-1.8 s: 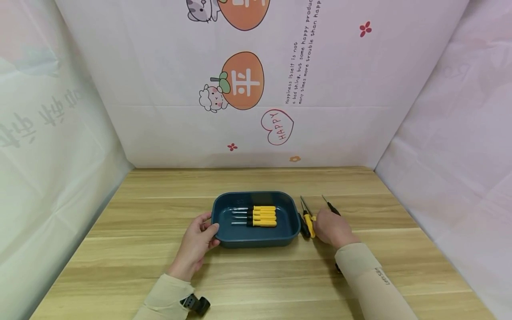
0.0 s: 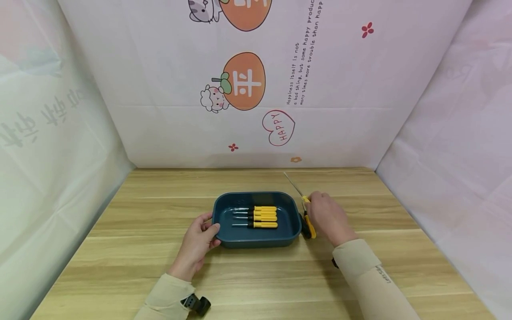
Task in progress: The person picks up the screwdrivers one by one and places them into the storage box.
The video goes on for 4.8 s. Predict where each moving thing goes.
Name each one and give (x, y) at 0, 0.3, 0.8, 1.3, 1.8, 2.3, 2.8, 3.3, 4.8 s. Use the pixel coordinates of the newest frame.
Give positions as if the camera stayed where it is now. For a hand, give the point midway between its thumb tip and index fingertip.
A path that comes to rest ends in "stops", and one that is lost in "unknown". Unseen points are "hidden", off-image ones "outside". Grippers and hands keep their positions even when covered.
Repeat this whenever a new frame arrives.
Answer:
long yellow-handled screwdriver: (302, 196) (297, 194) (287, 195) (281, 198) (275, 201) (268, 206) (262, 215) (258, 222) (252, 229)
right hand: (314, 203) (309, 202) (300, 202) (294, 204) (288, 207) (282, 212) (276, 218) (272, 224) (266, 230)

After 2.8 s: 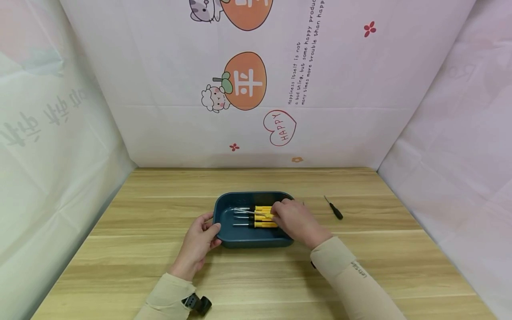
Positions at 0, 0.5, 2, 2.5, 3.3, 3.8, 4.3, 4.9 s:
long yellow-handled screwdriver: (263, 215) (258, 222) (253, 229) stops
right hand: (277, 218) (272, 224) (266, 230) (265, 230) (266, 228) stops

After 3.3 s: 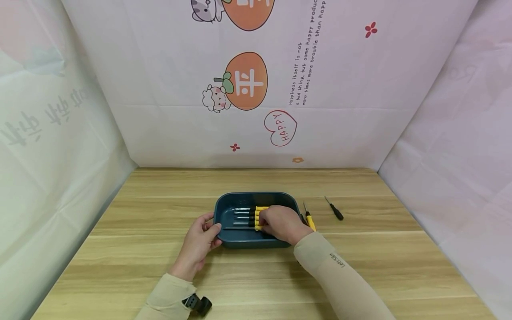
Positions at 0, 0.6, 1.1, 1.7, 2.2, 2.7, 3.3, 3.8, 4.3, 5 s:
right hand: (267, 228) (267, 226) (267, 226) (267, 226) (266, 225) (261, 220) (257, 212) (258, 207) (263, 203) (278, 197)

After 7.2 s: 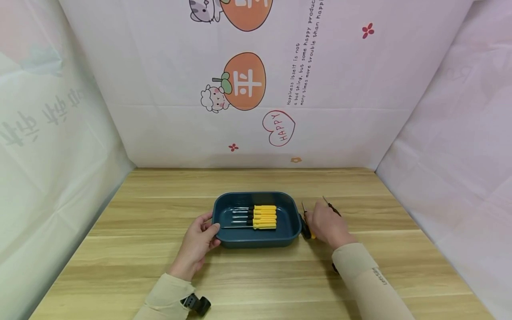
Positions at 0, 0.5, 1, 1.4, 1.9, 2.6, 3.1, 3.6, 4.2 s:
short yellow screwdriver with black collar: (306, 216) (306, 216) (307, 217) (309, 218) (311, 219) (312, 205) (307, 198) (295, 197) (282, 200)
right hand: (317, 215) (317, 225) (318, 225) (320, 227) (320, 227) (321, 214) (315, 203) (302, 200) (290, 204)

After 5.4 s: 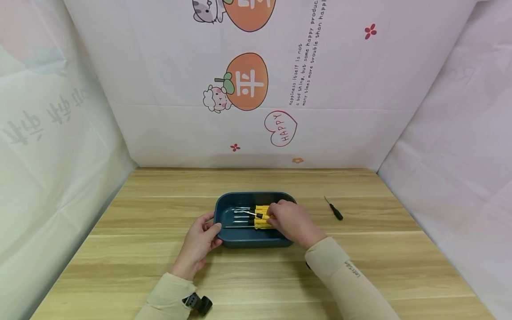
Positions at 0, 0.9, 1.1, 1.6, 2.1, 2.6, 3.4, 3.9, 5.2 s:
short yellow screwdriver with black collar: (265, 217) (260, 228) stops
right hand: (273, 220) (268, 229) (267, 230) (266, 232) (266, 233) (266, 232) (266, 232) (266, 232) (267, 214)

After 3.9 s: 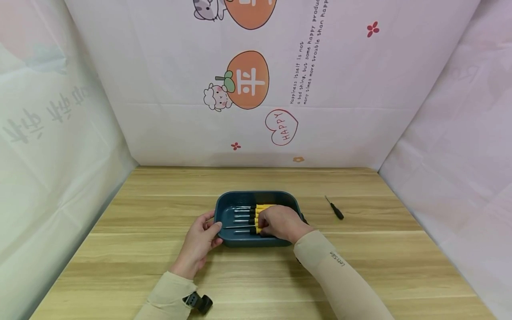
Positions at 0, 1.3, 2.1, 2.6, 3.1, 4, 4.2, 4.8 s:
right hand: (267, 231) (268, 213) (279, 198) (287, 191) (299, 188) (314, 186) (316, 188) (316, 193)

